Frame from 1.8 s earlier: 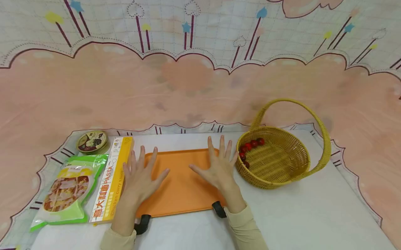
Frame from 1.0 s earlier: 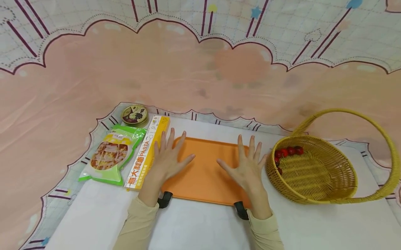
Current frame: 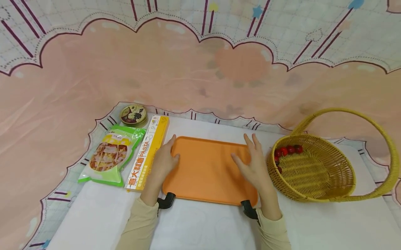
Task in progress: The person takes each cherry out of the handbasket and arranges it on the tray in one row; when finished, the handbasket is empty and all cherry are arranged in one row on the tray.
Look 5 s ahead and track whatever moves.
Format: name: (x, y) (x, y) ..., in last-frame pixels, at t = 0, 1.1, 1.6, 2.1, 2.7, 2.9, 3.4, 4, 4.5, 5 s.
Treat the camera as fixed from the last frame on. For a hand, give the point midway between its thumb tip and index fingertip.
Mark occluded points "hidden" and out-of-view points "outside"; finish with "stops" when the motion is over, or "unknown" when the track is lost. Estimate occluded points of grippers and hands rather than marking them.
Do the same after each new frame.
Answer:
dark red cherry: (298, 149) (298, 149) (296, 148) (300, 145) (276, 134) (248, 134) (200, 142) (186, 149) stops
left hand: (174, 144) (171, 148) (171, 149) (172, 151) stops
right hand: (236, 144) (299, 142) (291, 144) (295, 143) (271, 132) (245, 132) (197, 141) (183, 147) (190, 144) (216, 134)

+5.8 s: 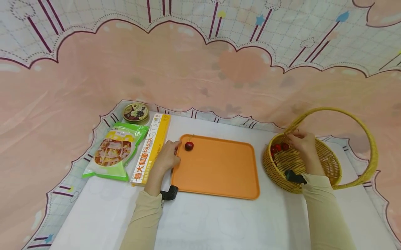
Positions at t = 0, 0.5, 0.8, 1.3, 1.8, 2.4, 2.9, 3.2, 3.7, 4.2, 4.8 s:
dark red cherry: (284, 147) (284, 147) (285, 147) (288, 148) (288, 142) (226, 139) (199, 145) stops
right hand: (282, 135) (280, 143) (278, 146) (282, 147) (280, 140) (223, 136) (197, 144) (194, 145) (197, 144) (217, 137) (265, 129)

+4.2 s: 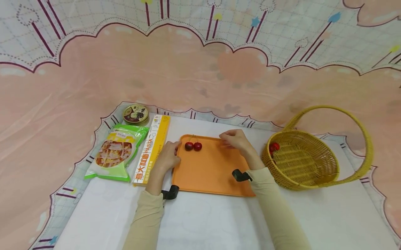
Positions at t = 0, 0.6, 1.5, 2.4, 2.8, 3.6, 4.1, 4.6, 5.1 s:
red cherry: (276, 147) (276, 147) (276, 147) (283, 143) (283, 144) (233, 141) (209, 146) stops
right hand: (216, 136) (263, 128) (271, 144) (277, 140) (280, 143) (229, 140) (206, 146) (203, 146) (221, 136)

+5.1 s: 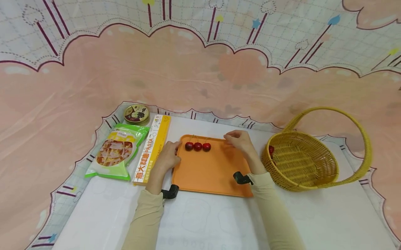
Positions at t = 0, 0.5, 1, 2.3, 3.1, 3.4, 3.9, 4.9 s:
dark red cherry: (271, 149) (271, 149) (271, 149) (272, 148) (278, 142) (262, 140) (223, 143) (215, 148)
right hand: (221, 136) (262, 127) (272, 139) (265, 146) (274, 141) (258, 140) (221, 143) (233, 139)

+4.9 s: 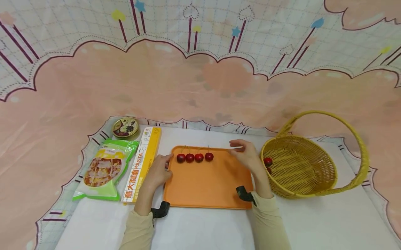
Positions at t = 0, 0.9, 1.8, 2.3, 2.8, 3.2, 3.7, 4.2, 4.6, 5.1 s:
dark red cherry: (268, 162) (268, 162) (267, 161) (268, 141) (223, 152) (218, 157) stops
right hand: (226, 147) (268, 153) (260, 159) (262, 139) (221, 150) (214, 155) (214, 153) (213, 155) (219, 151) (248, 137)

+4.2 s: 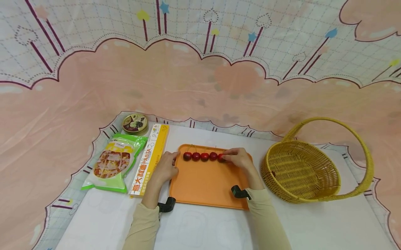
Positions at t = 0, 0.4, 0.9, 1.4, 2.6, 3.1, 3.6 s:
dark red cherry: (273, 174) (273, 174) (273, 174) (273, 174) (274, 172) (276, 165) hidden
right hand: (219, 155) (225, 151) (255, 139) (272, 152) (266, 170) (271, 163) unknown

